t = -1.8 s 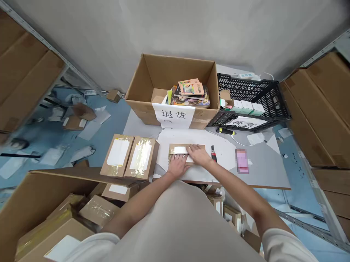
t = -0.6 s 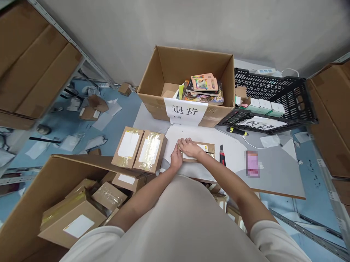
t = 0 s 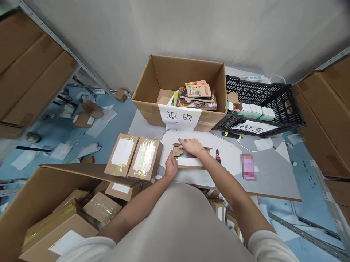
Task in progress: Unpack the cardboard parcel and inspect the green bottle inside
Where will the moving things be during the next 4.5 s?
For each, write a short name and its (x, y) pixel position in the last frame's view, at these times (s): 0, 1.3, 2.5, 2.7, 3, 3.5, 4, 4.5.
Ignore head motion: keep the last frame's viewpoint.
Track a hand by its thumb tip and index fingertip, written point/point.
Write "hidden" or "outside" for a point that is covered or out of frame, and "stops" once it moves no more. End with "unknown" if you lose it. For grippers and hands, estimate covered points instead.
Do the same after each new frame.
left hand: (174, 156)/(172, 150) (175, 168)/(179, 150) (210, 161)/(214, 161) (212, 161)/(214, 162) (207, 159)/(211, 159) unknown
right hand: (179, 147)/(181, 143) (171, 163)/(175, 152) (209, 174)/(205, 162) (208, 174)/(205, 162) (208, 173)/(205, 172) (205, 183)/(198, 173) (196, 171)/(190, 167) (197, 170)/(196, 169)

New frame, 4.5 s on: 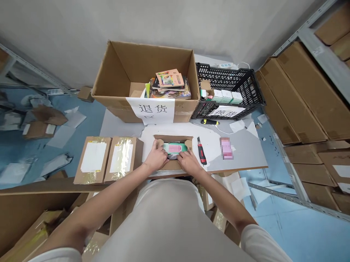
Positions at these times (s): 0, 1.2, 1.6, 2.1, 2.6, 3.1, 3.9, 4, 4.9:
small cardboard parcel: (173, 153) (174, 153) (173, 150) (173, 153) (173, 152) (166, 136) (163, 129) stops
green and pink product box: (175, 148) (175, 148) (173, 146) (159, 146) (163, 147) (173, 122) (165, 153) (164, 154) (161, 156)
left hand: (169, 160)/(165, 157) (167, 168)/(152, 145) (166, 164)/(160, 153) (157, 166)/(163, 160) (158, 165)/(163, 158) (159, 150)/(159, 142) (166, 156)/(159, 145) (167, 159)/(158, 146) unknown
right hand: (179, 160)/(178, 159) (183, 166)/(193, 147) (162, 152)/(160, 149) (168, 155)/(162, 143) (168, 155)/(167, 145) (185, 136)/(195, 125) (181, 164)/(174, 157) (180, 166)/(174, 159) (166, 166)/(155, 159)

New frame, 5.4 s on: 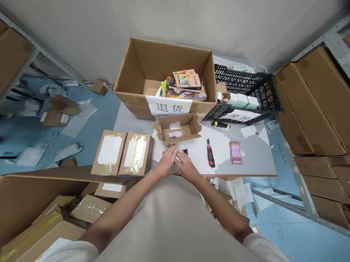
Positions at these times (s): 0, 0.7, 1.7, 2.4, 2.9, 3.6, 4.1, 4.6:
left hand: (180, 172)/(178, 147) (181, 164)/(178, 144) (178, 164)/(178, 151) (178, 162)/(178, 150) (179, 162)/(178, 150) (178, 162)/(178, 151) (181, 163)/(179, 151) (181, 164)/(179, 151)
right hand: (179, 167)/(172, 159) (186, 167)/(179, 168) (177, 161)/(181, 153) (179, 162)/(181, 156) (177, 162)/(181, 155) (175, 162)/(181, 154) (191, 152)/(192, 146) (218, 142)/(224, 139)

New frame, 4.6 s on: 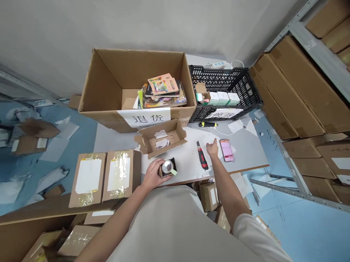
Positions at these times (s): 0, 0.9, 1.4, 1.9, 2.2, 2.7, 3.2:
green and pink product box: (167, 169) (163, 171) (162, 171) (163, 174) (162, 175) (164, 169) (164, 171)
green bottle with steel lid: (167, 167) (163, 168) (161, 168) (163, 174) (161, 176) (169, 168) (180, 168)
left hand: (170, 176)/(165, 162) (166, 175)/(164, 158) (164, 172)/(163, 159) (166, 176)/(164, 163) (166, 176)/(164, 163) (169, 179)/(161, 156) (170, 182)/(161, 158)
right hand: (207, 144)/(213, 140) (165, 169)/(166, 161) (158, 176)/(161, 164) (157, 183)/(165, 171) (158, 189)/(162, 169) (174, 177)/(186, 157) (185, 173)/(196, 156)

